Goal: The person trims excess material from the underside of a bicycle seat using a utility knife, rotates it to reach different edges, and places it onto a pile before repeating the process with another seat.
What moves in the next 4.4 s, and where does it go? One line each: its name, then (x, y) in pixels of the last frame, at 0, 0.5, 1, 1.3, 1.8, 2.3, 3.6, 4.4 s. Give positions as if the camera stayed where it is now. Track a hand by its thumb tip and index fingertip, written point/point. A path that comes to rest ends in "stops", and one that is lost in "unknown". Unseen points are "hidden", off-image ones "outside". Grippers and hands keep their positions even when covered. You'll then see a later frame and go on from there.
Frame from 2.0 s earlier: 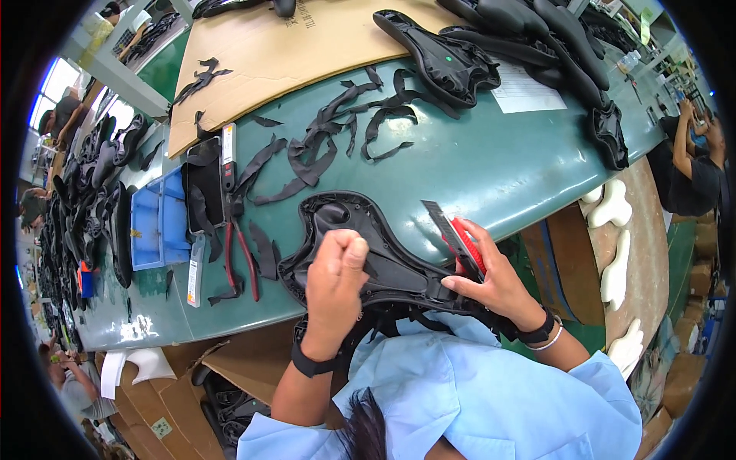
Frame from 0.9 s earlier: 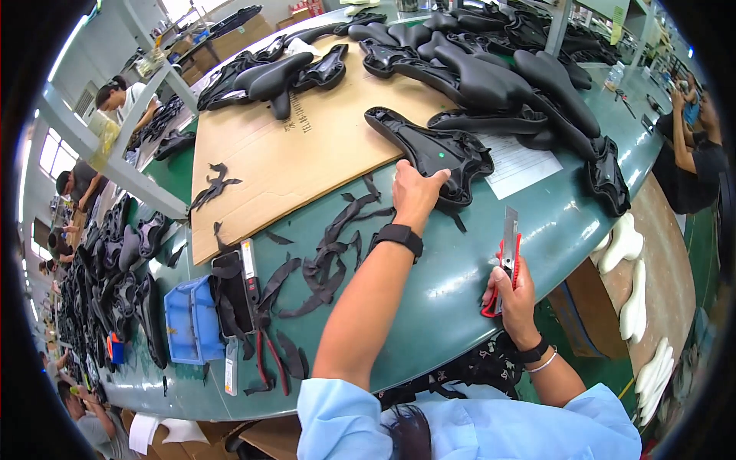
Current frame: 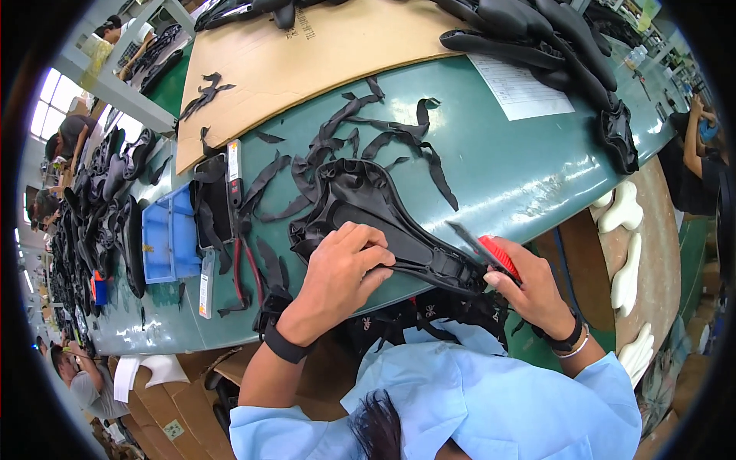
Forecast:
red utility knife: (489, 253) (446, 269) (512, 243) (455, 277) (435, 295) (430, 225) (393, 242) (446, 251)
black bicycle seat: (377, 228) (364, 219) (390, 241) (397, 243) (388, 239) (358, 264) (341, 290) (362, 286)
left hand: (385, 275)/(386, 261) (389, 255)/(387, 251) (416, 264)/(412, 259) (428, 227)/(420, 227) (367, 169)/(368, 165) (329, 239)/(337, 229) (332, 286)/(311, 262) (404, 258)/(388, 273)
right hand: (485, 277)/(488, 235) (480, 282)/(426, 267) (511, 274)/(517, 209) (462, 285)/(456, 245) (437, 317)/(438, 275) (424, 249)/(422, 209) (404, 278)/(391, 217) (470, 266)/(441, 231)

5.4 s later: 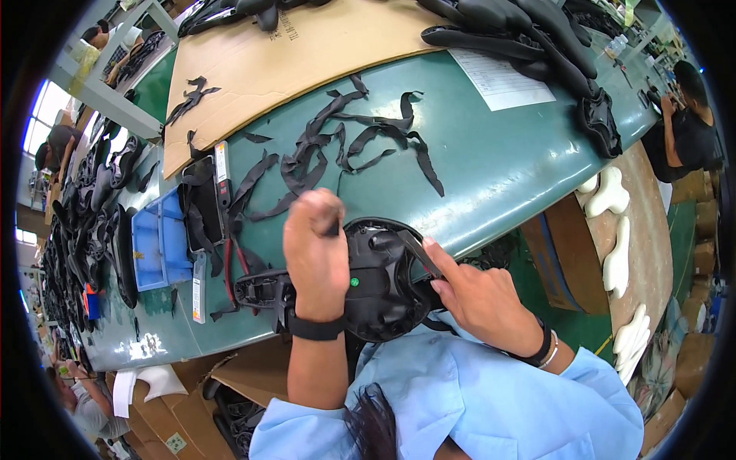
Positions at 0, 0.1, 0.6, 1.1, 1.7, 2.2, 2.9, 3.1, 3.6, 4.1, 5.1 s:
red utility knife: (425, 258) (428, 254) (431, 254) (429, 273) (386, 243) (370, 178) (410, 241) (421, 258) (506, 192) (487, 193) (436, 229)
black bicycle seat: (351, 282) (351, 282) (329, 295) (336, 300) (343, 313) (366, 266) (359, 264) (361, 265) (227, 100) hidden hidden
black bicycle seat: (483, 44) (483, 44) (483, 44) (483, 44) (483, 44) (483, 44) (483, 44) (483, 44) (483, 44) (483, 44) (358, 208)
black trim strip: (331, 225) (341, 171) hidden hidden hidden hidden hidden hidden hidden hidden hidden
left hand: (315, 198)/(327, 204) (330, 182)/(331, 177) (321, 295)/(302, 269) (332, 299)/(315, 278) (344, 314)/(311, 294) (409, 302)/(426, 324) (318, 195)/(326, 216) (228, 210)/(252, 215) (212, 119)/(223, 124) (429, 63)/(410, 26) (435, 309)/(424, 280)
right hand: (438, 289)/(427, 239) (438, 280)/(430, 230) (452, 267)/(431, 233) (438, 301)/(415, 254) (403, 270)/(386, 217) (370, 217)/(359, 168) (421, 264)/(403, 217) (429, 292)/(421, 237) (503, 197)/(508, 166) (482, 198)/(491, 174) (433, 253)/(436, 213)

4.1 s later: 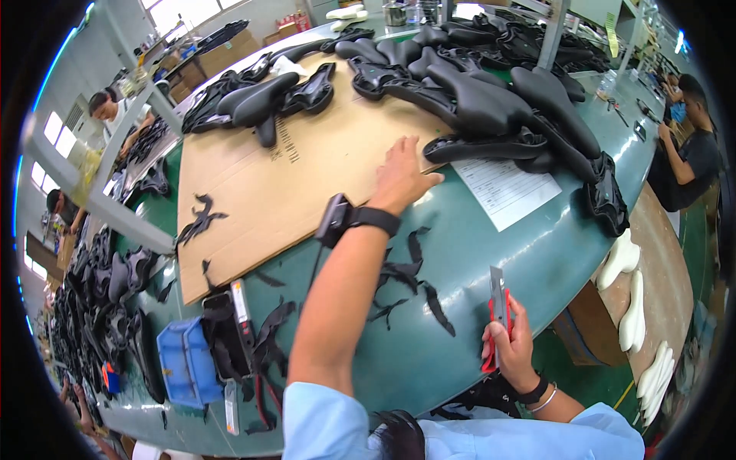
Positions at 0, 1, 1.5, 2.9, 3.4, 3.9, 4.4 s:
red utility knife: (498, 316) (448, 366) (485, 356) (470, 395) (475, 395) (451, 403) (531, 348)
black bicycle seat: (485, 148) (376, 367) (406, 374) (396, 368) (398, 380) (389, 369) (402, 378)
left hand: (434, 180)/(411, 137) (449, 429)/(439, 407) (426, 353)/(413, 356) (409, 374)/(401, 378) (401, 397)/(401, 390) (407, 386)/(401, 381) (429, 388)/(424, 386)
right hand: (493, 324)/(501, 294) (446, 386)/(448, 352) (479, 375)/(484, 341) (490, 412)/(475, 381) (476, 411)/(472, 381) (483, 413)/(435, 404) (530, 373)/(512, 346)

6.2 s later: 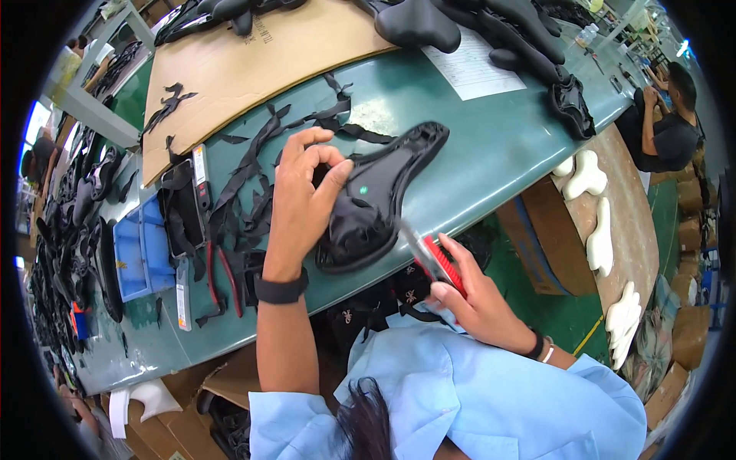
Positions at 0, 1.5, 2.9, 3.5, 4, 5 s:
red utility knife: (435, 262) (425, 220) (428, 259) (417, 226) (430, 222) (406, 256)
black bicycle seat: (368, 193) (321, 247) (326, 241) (332, 252) (321, 238) (328, 285)
left hand: (343, 165)/(329, 165) (363, 243)/(353, 247) (310, 186)/(303, 209) (378, 184)/(365, 199) (330, 148)/(298, 125) (320, 290)/(302, 274)
right hand: (436, 289)/(441, 242) (444, 238)/(418, 200) (446, 285)/(423, 236) (434, 249)/(414, 208) (427, 242)/(432, 193) (418, 284)/(404, 231)

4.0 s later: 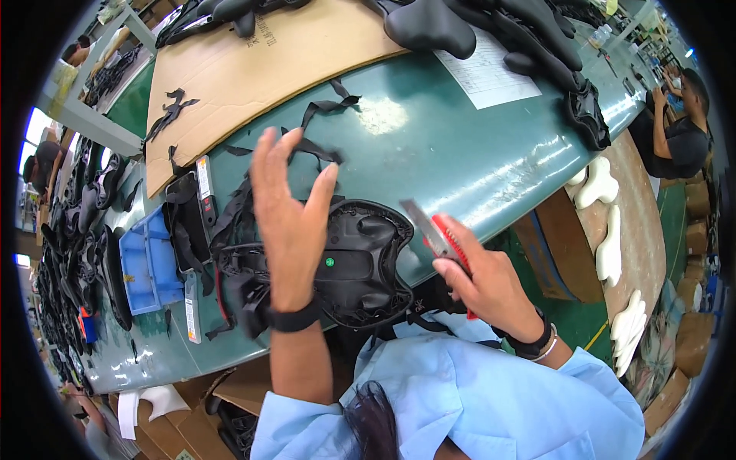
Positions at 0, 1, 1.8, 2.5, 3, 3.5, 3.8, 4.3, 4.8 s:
red utility knife: (443, 244) (417, 277) (457, 264) (484, 205) (476, 252) (399, 212) (389, 203) (420, 227) (413, 253)
black bicycle seat: (331, 262) (338, 308) (362, 323) (321, 284) (314, 282) (307, 281) (310, 277) (310, 277) (302, 281)
black trim strip: hidden hidden hidden (440, 259) (364, 268) (361, 273) (322, 281) hidden hidden
left hand: (339, 168)/(304, 141) (330, 311)/(312, 292) (369, 332)/(326, 318) (321, 293)/(296, 252) (374, 282)/(362, 298) (371, 290)/(361, 309) (313, 285)/(320, 313) (287, 274)/(277, 265) (347, 253)/(343, 252)
right hand: (439, 265)/(445, 213) (429, 304)/(416, 252) (446, 300)/(458, 241) (486, 237)/(478, 192) (479, 267)/(468, 235) (402, 219)/(394, 228) (394, 202)/(381, 216) (420, 261)/(412, 212) (425, 272)/(411, 225)

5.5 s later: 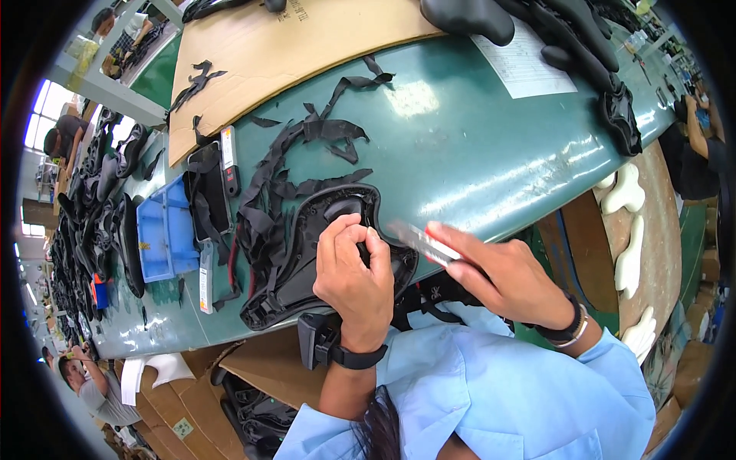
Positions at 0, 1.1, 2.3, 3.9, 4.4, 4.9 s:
red utility knife: (435, 246) (482, 197) (521, 203) (534, 187) (447, 154) (458, 228)
black bicycle seat: (317, 260) (324, 243) hidden hidden hidden hidden
black bicycle seat: (467, 15) (467, 15) (382, 62) (399, 200) (392, 206) (386, 206)
left hand: (368, 233)/(363, 234) (287, 302)/(256, 263) (286, 76)/(297, 71) (430, 214)/(422, 210) (419, 210)/(408, 209) (404, 189)/(395, 192)
right hand: (451, 280)/(430, 232) (473, 205)/(474, 182) (513, 205)/(517, 180) (525, 227)/(521, 166) (452, 179)/(457, 130) (467, 250)/(451, 201)

